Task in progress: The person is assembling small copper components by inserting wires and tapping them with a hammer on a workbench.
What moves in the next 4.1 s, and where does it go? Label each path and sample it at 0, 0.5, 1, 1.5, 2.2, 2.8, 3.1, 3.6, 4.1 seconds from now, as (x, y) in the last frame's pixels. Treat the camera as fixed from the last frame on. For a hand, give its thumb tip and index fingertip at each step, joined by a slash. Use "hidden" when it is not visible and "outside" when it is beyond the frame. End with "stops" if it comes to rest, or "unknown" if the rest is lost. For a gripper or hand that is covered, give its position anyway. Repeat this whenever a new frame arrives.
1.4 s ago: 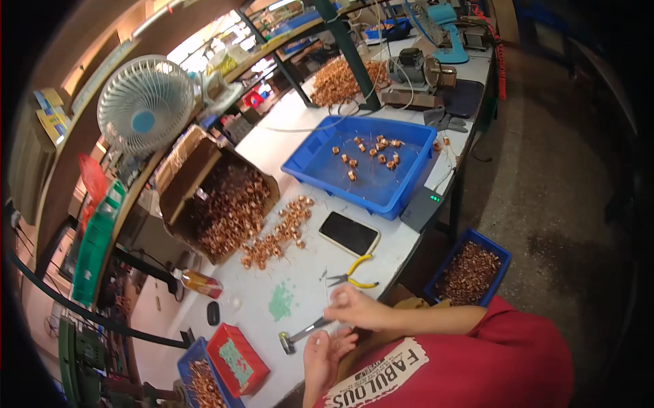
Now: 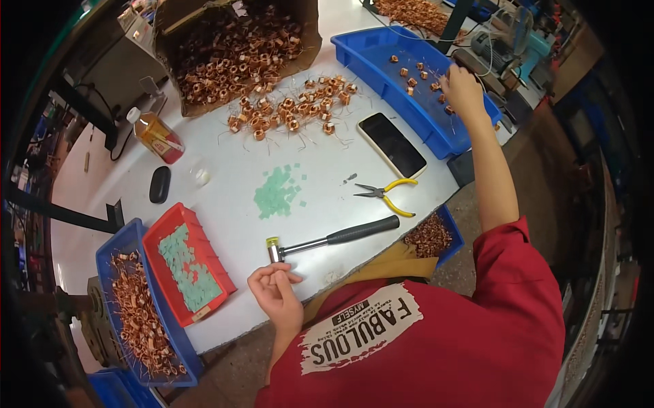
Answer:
copper wire-wound ring coil: (446, 80) (418, 88) (418, 88) (418, 88) (418, 88) (418, 88) hidden hidden hidden
copper wire-wound ring coil: hidden (325, 111) (338, 161) (329, 249) (344, 264) (354, 243) (362, 238) (370, 255) (330, 231)
left hand: (280, 275)/(271, 270) (283, 275)/(275, 270) (279, 272)/(271, 264) (325, 255)/(318, 231) (338, 266)/(343, 253) (352, 241)/(353, 232) (351, 239)/(358, 223) (357, 259)/(371, 244) (320, 240)/(327, 217)
right hand: (434, 80)/(438, 79) (319, 129)/(324, 121) (350, 162)/(354, 148) (340, 246)/(332, 226) (351, 228)/(350, 227) (374, 201)/(376, 199) (409, 215)/(412, 210) (349, 206)/(349, 212) (344, 264)/(359, 248)

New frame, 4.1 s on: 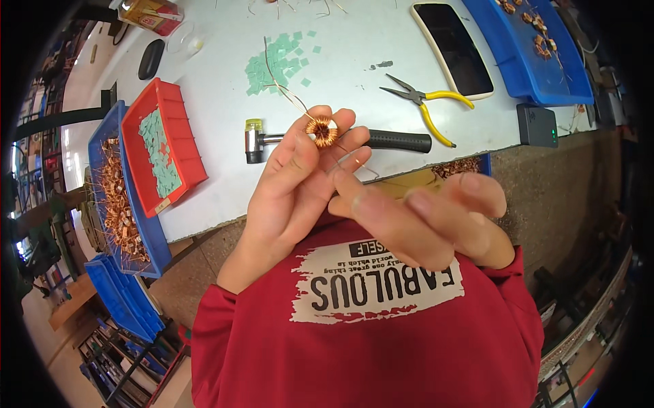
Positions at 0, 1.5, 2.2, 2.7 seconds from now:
copper wire-wound ring coil: (322, 131) (338, 172) (341, 171) (287, 144)
left hand: (298, 142)/(327, 108) (350, 169)/(323, 132) (347, 178)/(316, 165) (281, 139)/(281, 144)
right hand: (320, 193)/(347, 179) (361, 100)/(346, 121) (321, 134)/(329, 134) (337, 183)/(336, 178)

